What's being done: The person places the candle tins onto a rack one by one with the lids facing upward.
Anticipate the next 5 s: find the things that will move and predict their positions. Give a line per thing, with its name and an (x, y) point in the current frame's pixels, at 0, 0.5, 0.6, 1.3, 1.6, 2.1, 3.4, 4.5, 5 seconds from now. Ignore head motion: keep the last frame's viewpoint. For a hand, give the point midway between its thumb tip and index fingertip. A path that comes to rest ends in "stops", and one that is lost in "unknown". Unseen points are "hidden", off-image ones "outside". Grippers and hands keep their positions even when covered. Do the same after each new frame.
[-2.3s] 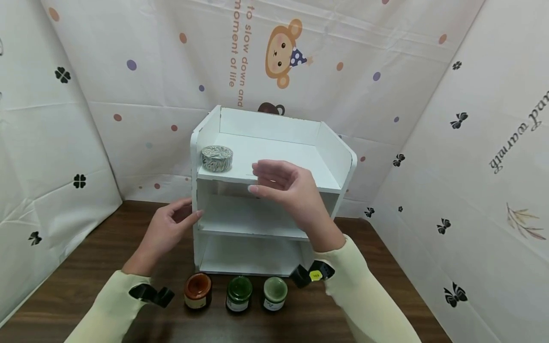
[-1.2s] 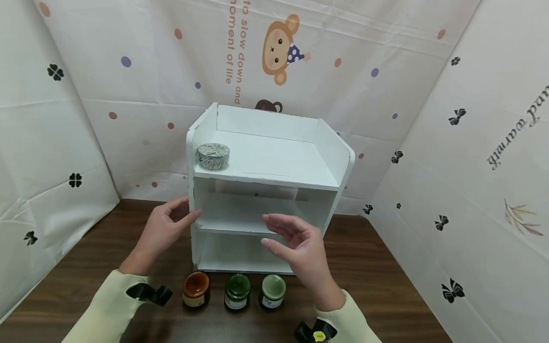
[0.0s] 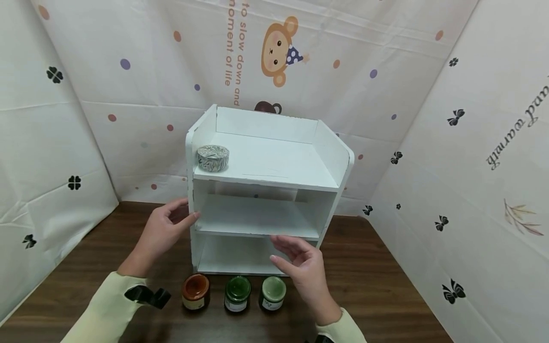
right hand: (276, 251) (279, 261) (280, 262) (280, 275) (279, 280) (279, 287) (273, 292) stops

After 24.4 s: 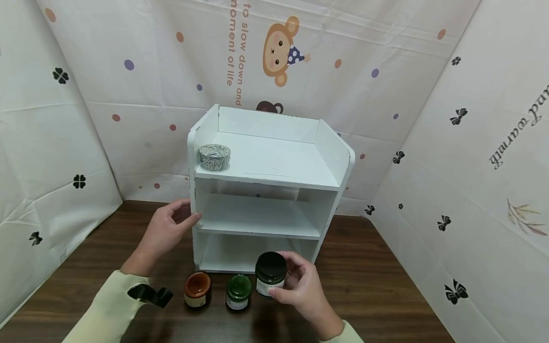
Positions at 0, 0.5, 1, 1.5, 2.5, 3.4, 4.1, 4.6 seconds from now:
light green candle jar with black lid: (270, 273) (268, 268) (265, 256) (261, 249) (257, 231) (257, 212) (262, 195) (266, 179)
right hand: (272, 275) (270, 269) (266, 257) (262, 250) (257, 231) (257, 212) (263, 194) (267, 177)

